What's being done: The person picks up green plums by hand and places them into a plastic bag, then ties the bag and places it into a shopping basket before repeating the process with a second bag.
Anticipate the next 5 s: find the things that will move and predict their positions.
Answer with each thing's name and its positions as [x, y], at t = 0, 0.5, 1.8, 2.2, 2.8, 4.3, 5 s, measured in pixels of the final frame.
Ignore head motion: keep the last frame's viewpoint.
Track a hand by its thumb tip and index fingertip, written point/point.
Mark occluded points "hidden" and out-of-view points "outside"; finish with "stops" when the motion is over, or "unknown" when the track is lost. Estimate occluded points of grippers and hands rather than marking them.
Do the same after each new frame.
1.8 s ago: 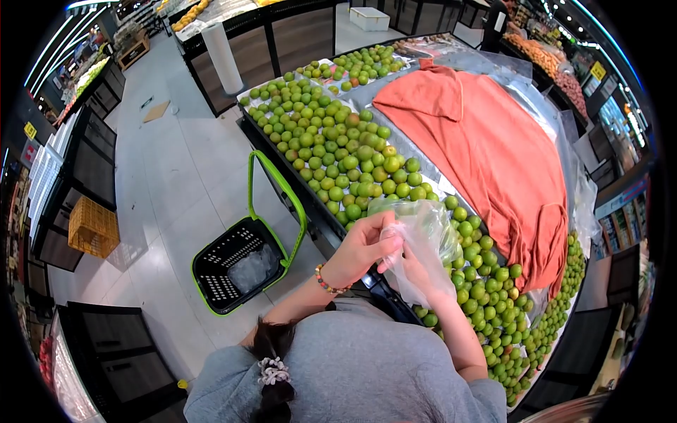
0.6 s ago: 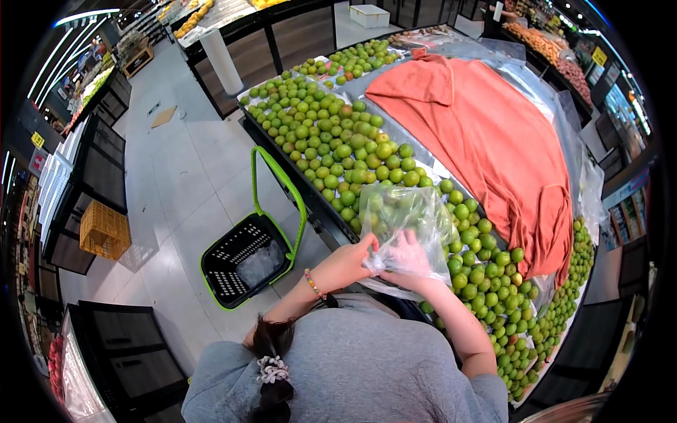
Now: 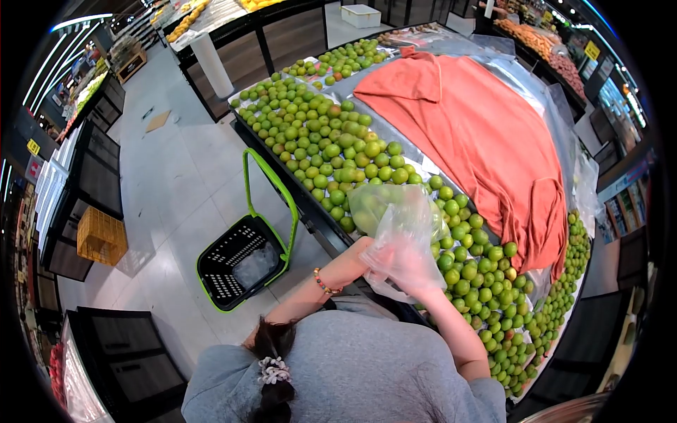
clear plastic bag of plums: [396, 231] [418, 226] [227, 236] [165, 218] [152, 187] [186, 128] [173, 170]
handful of green plums: hidden hidden [281, 221] [206, 175] [304, 100] hidden hidden
left hand: [392, 248]/[390, 265] [436, 205]/[446, 202] [149, 235]/[171, 257] [117, 219]/[126, 230] [114, 206]/[123, 210] [139, 134]/[145, 133] [149, 162]/[153, 187]
right hand: [375, 269]/[380, 245] [421, 217]/[427, 199] [280, 253]/[258, 215] [202, 203]/[201, 163] [300, 118]/[300, 104] [244, 100]/[234, 90] [187, 194]/[186, 197]

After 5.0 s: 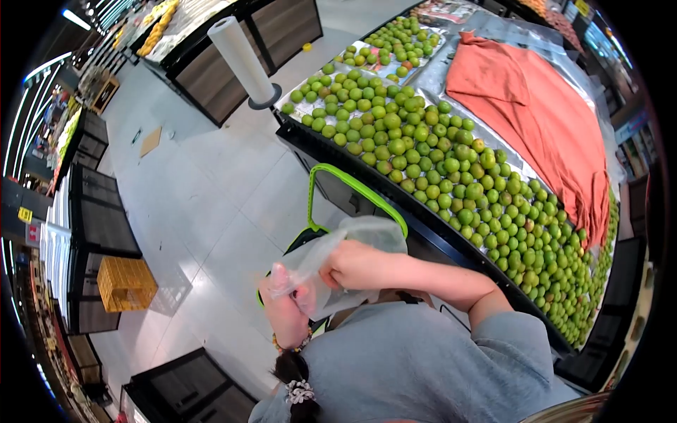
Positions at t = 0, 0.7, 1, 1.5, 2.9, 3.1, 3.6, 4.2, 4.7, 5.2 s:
clear plastic bag of plums: [333, 264] [438, 347] [484, 341] outside [139, 388] [124, 363] [97, 277] [118, 179] [157, 110] [188, 43]
left hand: [272, 263]/[298, 299] [448, 333]/[428, 363] [488, 328]/[467, 353] outside [132, 384]/[146, 395] [118, 358]/[130, 371] [94, 268]/[99, 279] [116, 168]/[116, 177] [158, 99]/[156, 109] [189, 39]/[182, 48]
right hand: [338, 277]/[336, 281] [409, 348]/[411, 333] [444, 354]/[439, 344] [371, 422]/[370, 411] [153, 389]/[161, 386] [143, 367]/[151, 363] [111, 280]/[120, 278] [116, 179]/[127, 180] [158, 115]/[171, 119] [187, 55]/[193, 52]

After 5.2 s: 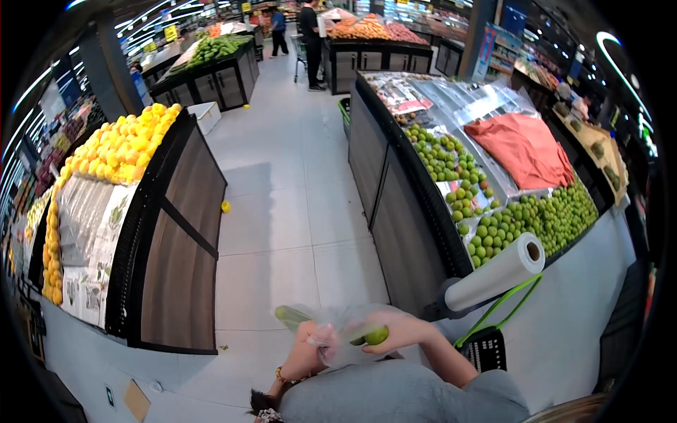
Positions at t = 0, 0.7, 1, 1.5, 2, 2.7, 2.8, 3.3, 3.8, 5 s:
clear plastic bag of plums: [341, 333] [362, 193] [381, 162] [392, 143] [395, 124] [408, 152] [410, 157] [424, 167] [435, 173] [428, 178]
handful of green plums: [372, 334] [486, 191] [484, 188] hidden hidden hidden hidden hidden hidden hidden
handful of green plums: hidden hidden hidden hidden hidden hidden hidden [415, 188] [503, 217] [480, 224]
left hand: [326, 323]/[325, 350] [327, 171]/[323, 184] [351, 142]/[348, 151] [381, 125]/[368, 129] [396, 121]/[381, 125] [414, 144]/[397, 147] [415, 145]/[400, 148] [426, 149]/[412, 154] [424, 145]/[413, 150] [415, 149]/[405, 154]
right hand: [370, 350]/[354, 336] [478, 183]/[487, 183] [476, 192]/[488, 185] [477, 180]/[487, 176] [378, 163]/[378, 163] [389, 171]/[390, 172] [390, 177]/[393, 178] [421, 180]/[422, 178] [496, 213]/[508, 218] [472, 224]/[486, 218]

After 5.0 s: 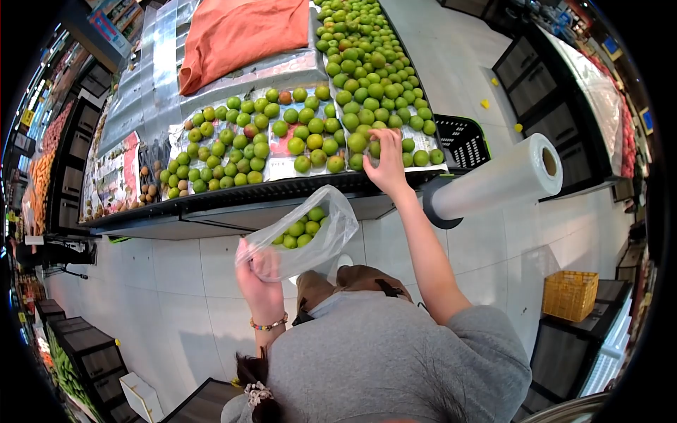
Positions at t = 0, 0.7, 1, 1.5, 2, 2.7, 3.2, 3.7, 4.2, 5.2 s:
clear plastic bag of plums: [303, 233] [316, 266] [319, 269] [324, 287] [324, 286] [320, 284] [287, 251] [221, 219] [203, 198] [205, 193]
handful of green plums: hidden hidden hidden hidden hidden hidden [340, 227] [269, 100] hidden hidden
left hand: [239, 244]/[253, 269] [305, 254]/[309, 286] [336, 263]/[330, 293] [349, 263]/[342, 292] [350, 264]/[345, 290] [332, 256]/[331, 283] [258, 250]/[263, 288] [199, 210]/[202, 244] [182, 189]/[184, 221] [197, 186]/[196, 216]
right hand: [369, 156]/[373, 134] [309, 258]/[305, 250] [334, 269]/[335, 248] [347, 279]/[353, 276] [346, 275]/[354, 276] [332, 268]/[338, 271] [341, 248]/[330, 238] [265, 110]/[269, 99] [285, 113]/[278, 93] [255, 152]/[251, 143]

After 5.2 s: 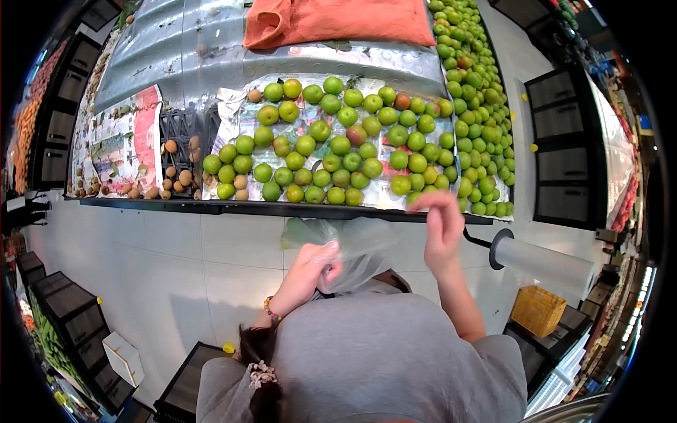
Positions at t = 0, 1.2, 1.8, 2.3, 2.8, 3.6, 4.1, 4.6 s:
clear plastic bag of plums: [347, 252] [455, 319] [471, 324] [451, 309] [444, 288] [416, 278] [420, 250] [433, 249]
handful of green plums: hidden hidden hidden hidden hidden hidden [469, 235] [414, 100]
left hand: [335, 242]/[329, 279] [471, 316]/[459, 329] [488, 315]/[474, 330] [480, 293]/[465, 311] [478, 285]/[458, 303] [454, 268]/[428, 293] [386, 205]/[389, 235] [386, 216]/[390, 246]
right hand: [422, 213]/[418, 200] [438, 321]/[438, 308] [440, 313]/[438, 302] [420, 298]/[419, 287] [422, 282]/[421, 274] [402, 277]/[401, 270] [472, 248]/[453, 218] [421, 114]/[422, 95]

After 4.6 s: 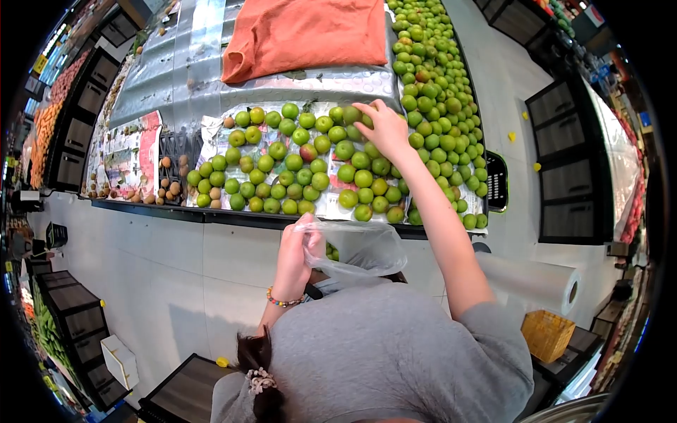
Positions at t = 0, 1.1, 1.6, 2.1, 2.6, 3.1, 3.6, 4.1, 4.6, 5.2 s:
clear plastic bag of plums: [354, 250] [347, 291] [368, 309] [439, 356] [482, 365] [526, 310] [558, 269] [566, 256] [572, 233] [547, 234]
handful of green plums: [360, 116] [372, 137] [372, 137] hidden hidden hidden hidden hidden hidden hidden
left hand: [304, 216]/[308, 243] [311, 255]/[309, 285] [336, 280]/[331, 307] [449, 358]/[429, 375] [490, 373]/[479, 379] [541, 335]/[534, 337] [577, 265]/[571, 274] [578, 232]/[574, 246] [572, 224]/[569, 240] [541, 238]/[542, 251]
right hand: [361, 127]/[360, 109] [383, 140]/[387, 122] [391, 160]/[393, 131] [423, 348]/[421, 344] [454, 352]/[457, 344] [497, 326]/[497, 322] [521, 271]/[519, 265] [519, 245]/[514, 240] [548, 227]/[542, 223] [552, 221]/[550, 209]

